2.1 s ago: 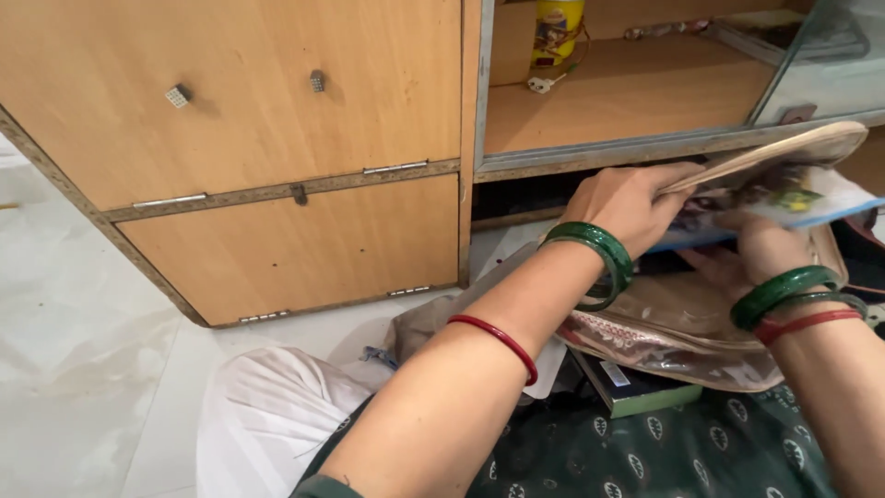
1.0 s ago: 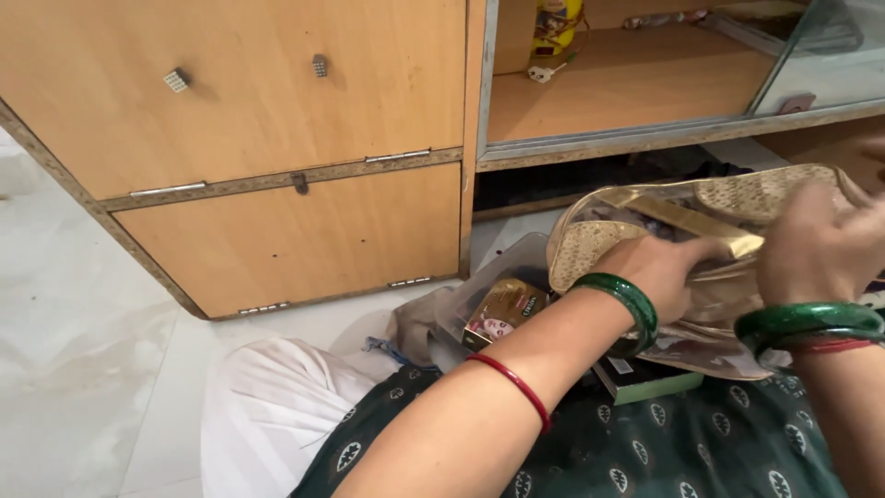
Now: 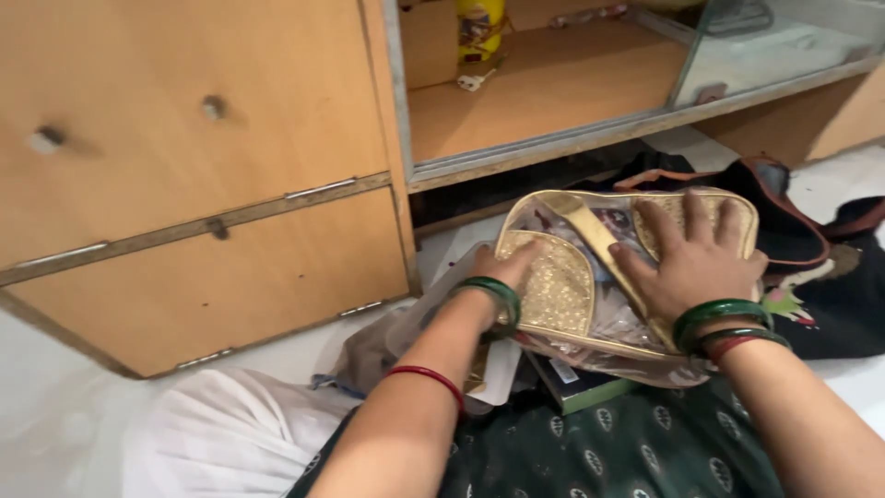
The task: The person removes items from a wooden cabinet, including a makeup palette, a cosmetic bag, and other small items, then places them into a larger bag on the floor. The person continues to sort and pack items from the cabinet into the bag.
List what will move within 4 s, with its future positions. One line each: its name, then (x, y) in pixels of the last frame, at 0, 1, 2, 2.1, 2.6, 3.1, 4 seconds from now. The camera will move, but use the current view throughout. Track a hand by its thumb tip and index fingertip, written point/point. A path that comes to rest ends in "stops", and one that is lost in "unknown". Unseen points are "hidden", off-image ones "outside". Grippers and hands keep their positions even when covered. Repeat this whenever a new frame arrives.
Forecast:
gold and clear cosmetic bag: (625, 284) (615, 279) (579, 285) (537, 287) (538, 288) (545, 288) (540, 307)
left hand: (544, 241)/(490, 248) (542, 233)/(550, 249) (501, 244)/(518, 261) (473, 238)/(490, 257) (473, 243)/(457, 252) (473, 268)/(455, 253) (465, 285)/(451, 269)
right hand: (615, 251)/(646, 200) (636, 217)/(678, 184) (605, 214)/(658, 192) (569, 226)/(623, 180) (629, 250)/(642, 243) (630, 288)/(624, 256) (658, 259)/(661, 259)

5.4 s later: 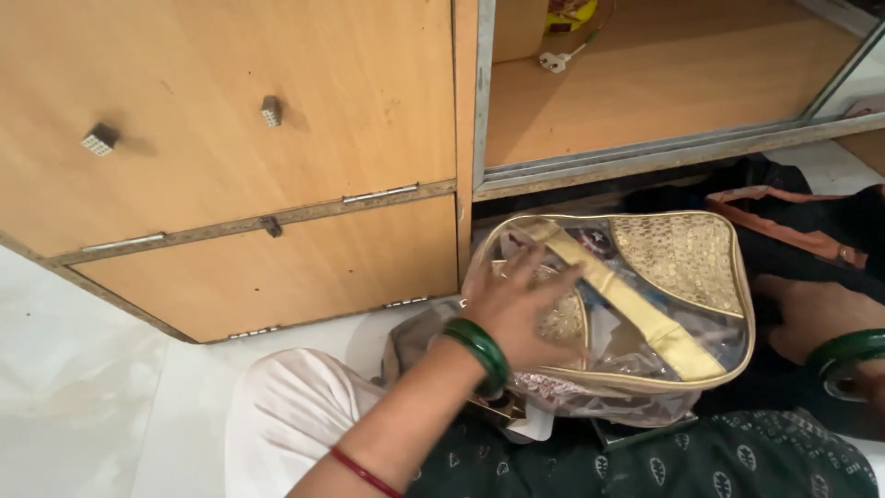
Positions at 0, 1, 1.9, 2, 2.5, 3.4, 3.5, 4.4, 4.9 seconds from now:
gold and clear cosmetic bag: (611, 311) (596, 330) (614, 327) (598, 318) (564, 280) stops
black bag with orange handles: (809, 263) (809, 263) (809, 263) (809, 263) outside (872, 289) (870, 288) outside outside
left hand: (580, 358)/(581, 241) (710, 309)/(685, 266) (719, 305)/(675, 259) (672, 345)/(663, 271) (768, 283)/(769, 259) (757, 310)/(775, 264) (773, 283)/(780, 266) (782, 212)/(823, 170) (819, 289)/(818, 287)
right hand: (772, 329)/(757, 290) (733, 297)/(711, 285) (708, 275)/(700, 265) (741, 284)/(750, 292) (738, 311)/(744, 292) (792, 302)/(800, 298) (814, 290)/(824, 290) (813, 415)/(850, 407) (779, 377)/(790, 370)

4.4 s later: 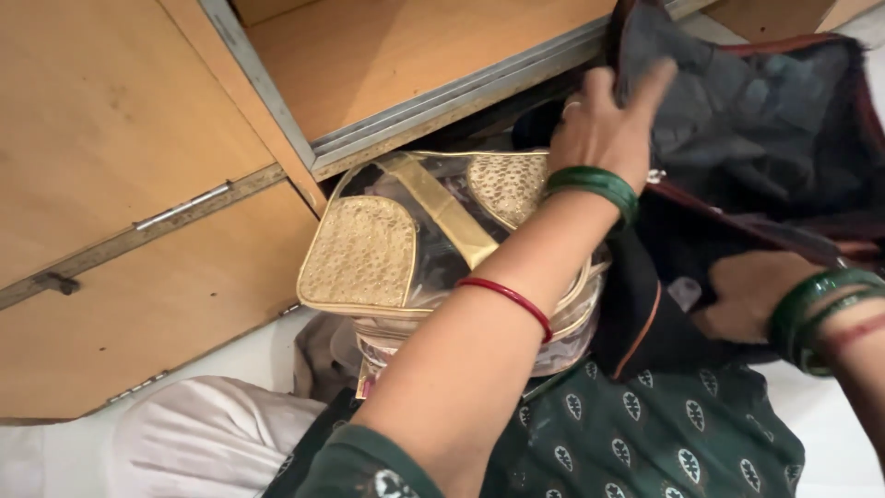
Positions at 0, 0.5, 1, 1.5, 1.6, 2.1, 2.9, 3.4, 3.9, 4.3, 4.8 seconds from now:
gold and clear cosmetic bag: (442, 249) (442, 249) (442, 249) (442, 249) (442, 249) (442, 249) (442, 249) (459, 276) (471, 268) (481, 261) (488, 258)
black bag with orange handles: (740, 208) (731, 210) (732, 210) (778, 280) (779, 278) (746, 273) (706, 273) (686, 259) stops
left hand: (627, 125)/(656, 72) (673, 196)/(676, 193) (613, 198)/(636, 189) (705, 211)/(664, 173) (665, 257)/(667, 189) (615, 313)/(657, 185) (621, 243)/(624, 142) (449, 208)/(421, 165) (384, 213)/(345, 215) (381, 226)/(380, 252) (386, 227)/(410, 230)
right hand: (696, 317)/(729, 299) (661, 290)/(673, 279) (677, 224)/(704, 184) (574, 399)/(605, 371) (562, 399)/(586, 372) (678, 350)/(684, 339) (639, 305)/(651, 280) (440, 222)/(450, 188) (490, 204)/(559, 164) (509, 210)/(610, 194) (534, 203)/(547, 215)

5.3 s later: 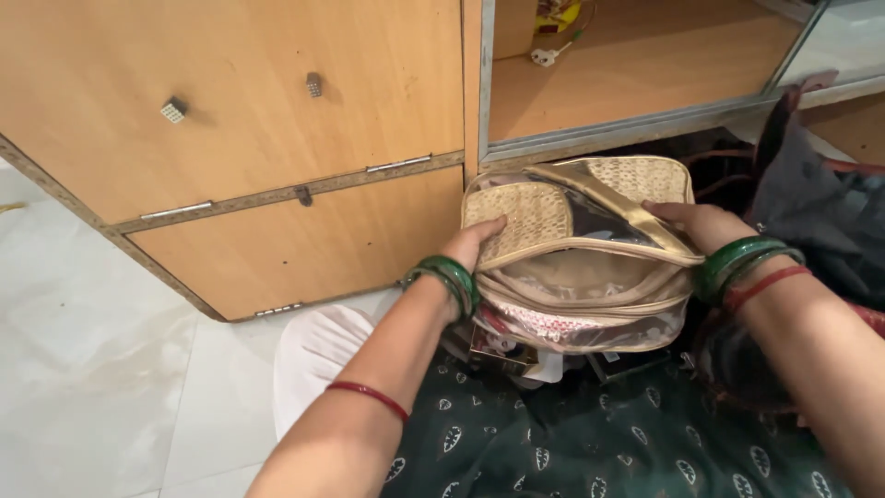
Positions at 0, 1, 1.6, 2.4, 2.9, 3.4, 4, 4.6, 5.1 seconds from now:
gold and clear cosmetic bag: (581, 253) outside (884, 249) (827, 249) (827, 241) (867, 236) (861, 251) (884, 269) (865, 248)
black bag with orange handles: (816, 249) (816, 249) (816, 249) (816, 249) (816, 249) (836, 283) (819, 308) outside (814, 299)
left hand: (503, 216)/(520, 228) (861, 160)/(797, 155) (808, 171)/(814, 182) (744, 205)/(746, 213) (759, 227)/(730, 210) (735, 172)/(721, 117) (752, 122)/(713, 121) (828, 197)/(865, 145) outside
right hand: (648, 198)/(637, 215) outside outside outside outside (774, 211)/(790, 181) (754, 222)/(769, 191) (753, 248)/(771, 209) outside

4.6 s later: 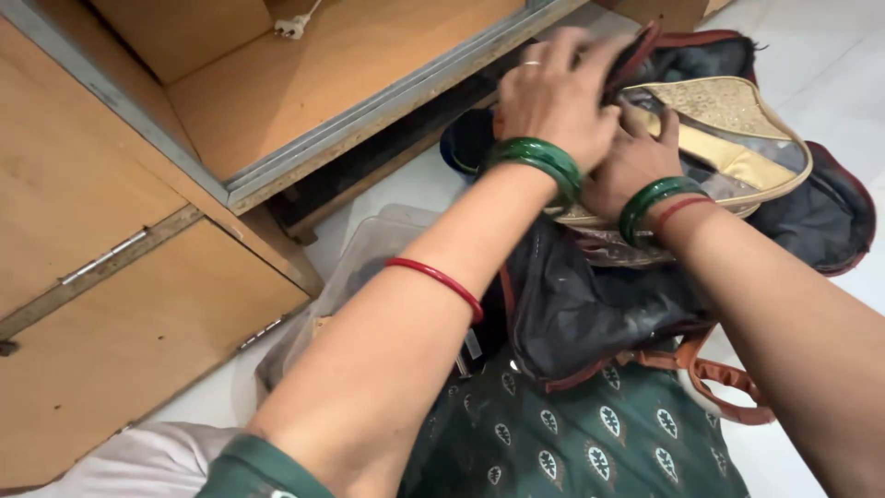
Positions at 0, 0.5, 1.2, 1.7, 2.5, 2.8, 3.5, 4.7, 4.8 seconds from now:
gold and clear cosmetic bag: (691, 159) (673, 148) (661, 154) (656, 153) (651, 152) (646, 144) (650, 143) (658, 135) (651, 141)
black bag with orange handles: (657, 256) (625, 222) (637, 229) (660, 226) (634, 221) (638, 210) (644, 221) (649, 227) (649, 227)
left hand: (611, 109)/(621, 40) (728, 215)/(745, 163) (698, 195)/(740, 168) (673, 206)/(704, 194) (669, 214)/(702, 198) (663, 220)/(702, 196) (619, 221)/(690, 167) (643, 198)/(684, 166) (636, 201)/(676, 171)
right hand: (574, 180)/(578, 130) (760, 183)/(799, 165) (745, 215)/(732, 234) (821, 230)/(836, 242) (775, 154)/(793, 165) (835, 125)/(836, 124) (669, 279)/(653, 266) (644, 249)/(630, 229) (653, 262)/(631, 234)

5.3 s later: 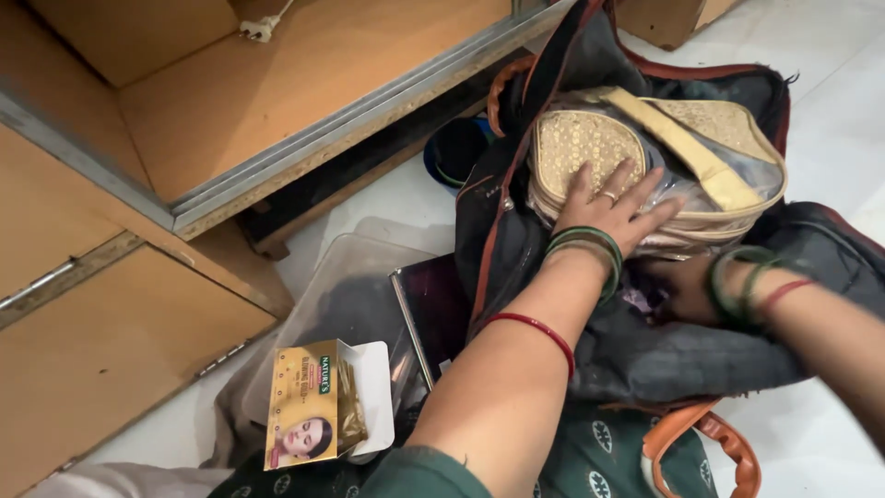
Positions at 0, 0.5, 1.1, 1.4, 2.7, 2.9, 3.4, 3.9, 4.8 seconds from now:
gold and clear cosmetic bag: (657, 169) (654, 166) (660, 171) (664, 178) (662, 194) stops
dark flat makeup palette: (431, 311) (431, 311) (431, 311) (431, 311) (451, 338) (431, 304) (434, 235) (649, 168) (640, 268)
left hand: (629, 230)/(681, 197) (629, 237)/(682, 192) (622, 232)/(639, 194) (616, 252)/(627, 223) (449, 287)/(423, 286) (414, 248)/(392, 253) (338, 152)/(387, 176) (619, 208)/(579, 141) (530, 234)/(502, 225)
right hand: (661, 321)/(644, 268) (615, 279)/(609, 265) (631, 245)/(650, 238) (614, 185)/(604, 138) (461, 275)/(454, 256) (458, 268)/(453, 223) (448, 225)/(456, 193) (705, 115)/(679, 116) (634, 276)/(638, 197)

